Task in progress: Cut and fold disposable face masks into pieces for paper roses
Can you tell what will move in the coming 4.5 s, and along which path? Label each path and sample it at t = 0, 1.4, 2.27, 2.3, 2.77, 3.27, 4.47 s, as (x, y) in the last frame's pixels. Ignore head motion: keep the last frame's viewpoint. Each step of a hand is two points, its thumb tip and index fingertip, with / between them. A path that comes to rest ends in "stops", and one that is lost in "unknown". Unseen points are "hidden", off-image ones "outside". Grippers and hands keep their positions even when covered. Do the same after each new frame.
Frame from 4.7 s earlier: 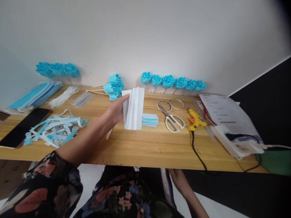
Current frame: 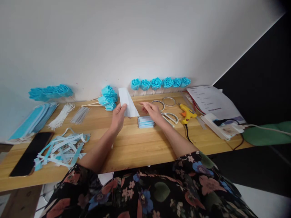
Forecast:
white and blue face mask sheet: (128, 104) (135, 105) (136, 105) (136, 105) (135, 104) (138, 109) (139, 113)
left hand: (127, 103)/(129, 105) (127, 104)/(127, 100) (129, 106)/(131, 109) (128, 106)/(131, 108) (128, 104)/(128, 102) (131, 106)/(132, 108) (130, 106)/(127, 115)
right hand: (143, 103)/(139, 104) (146, 102)/(145, 103) (146, 102)/(144, 104) (146, 102)/(144, 104) (147, 102)/(145, 104) (147, 102)/(153, 109) (147, 102)/(152, 109)

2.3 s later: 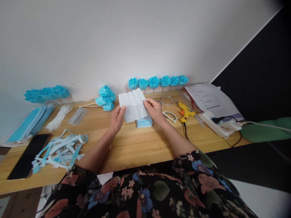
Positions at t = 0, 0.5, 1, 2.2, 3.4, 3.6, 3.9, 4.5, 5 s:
white and blue face mask sheet: (133, 105) (133, 103) (136, 108) (136, 113) (135, 111) (136, 110) (138, 109) (131, 104) (129, 103)
left hand: (125, 106)/(128, 108) (125, 104)/(126, 101) (128, 106)/(130, 107) (127, 106)/(125, 114) unknown
right hand: (144, 102)/(141, 104) (145, 101)/(143, 104) (144, 101)/(151, 108) (145, 101)/(149, 109) (146, 100)/(150, 108) (146, 100)/(151, 107) (147, 98)/(148, 105) (141, 103)/(143, 109) (140, 104)/(141, 109)

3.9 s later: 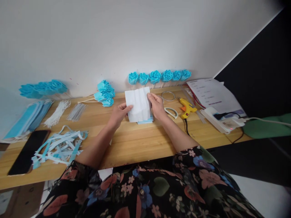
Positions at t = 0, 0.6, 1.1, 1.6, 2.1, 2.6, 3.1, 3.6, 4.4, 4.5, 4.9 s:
white and blue face mask sheet: (139, 105) (132, 99) (129, 98) (129, 98) (128, 97) (133, 100) (133, 99) (133, 103) (135, 106) (135, 106) (136, 108)
left hand: (134, 105)/(132, 107) (125, 100)/(125, 100) (123, 98)/(123, 97) (121, 98)/(123, 102) (118, 97)/(119, 104) (124, 99)/(124, 106) (124, 98)/(124, 104) (129, 102)/(127, 99) (125, 100)/(127, 104) (125, 100)/(127, 105) (127, 101)/(128, 108)
right hand: (148, 93)/(149, 101) (142, 99)/(143, 104) (141, 100)/(141, 105) (140, 100)/(145, 107) (141, 98)/(146, 107) (143, 96)/(149, 105) (145, 95)/(149, 104) (143, 96)/(148, 105) (146, 95)/(151, 103) (146, 95)/(151, 104) (145, 96)/(144, 101)

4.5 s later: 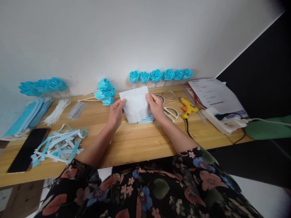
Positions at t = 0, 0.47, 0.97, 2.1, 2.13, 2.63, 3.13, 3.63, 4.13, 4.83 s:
white and blue face mask sheet: (136, 105) (136, 107) (136, 109) (137, 110) (137, 110) (136, 109) (138, 109) (135, 106) (137, 105) (137, 111)
right hand: (147, 94)/(152, 103) (145, 95)/(145, 101) (145, 96)/(147, 103) (145, 96)/(149, 104) (145, 95)/(150, 104) (146, 95)/(148, 103) (146, 95)/(152, 104) (147, 94)/(150, 103) stops

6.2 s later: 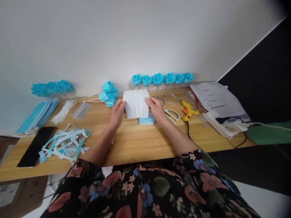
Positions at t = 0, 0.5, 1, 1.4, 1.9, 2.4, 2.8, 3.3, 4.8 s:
white and blue face mask sheet: (136, 104) (135, 103) (136, 103) (135, 103) (133, 101) (135, 105) (134, 101) (134, 106) (137, 110)
left hand: (127, 100)/(124, 106) (127, 100)/(129, 103) (129, 103)/(129, 99) (128, 102)/(128, 97) (125, 99)/(125, 96) (126, 101)/(129, 98) (125, 102)/(125, 98) (123, 99)/(126, 101) (135, 105)/(136, 107)
right hand: (146, 98)/(149, 106) (143, 101)/(146, 107) (146, 98)/(148, 105) (145, 99)/(143, 104) (143, 102)/(141, 100) (144, 101)/(140, 100) (145, 101)/(141, 99) (145, 100)/(142, 100) (140, 103)/(140, 103)

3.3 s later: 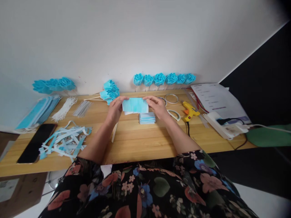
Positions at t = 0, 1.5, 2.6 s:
white and blue face mask sheet: (135, 105) (138, 109) (146, 106)
left hand: (124, 98)/(127, 99) (137, 104)/(137, 106) (139, 111)/(138, 112)
right hand: (147, 99)/(143, 99) (142, 103)/(141, 102) (152, 97)/(152, 99)

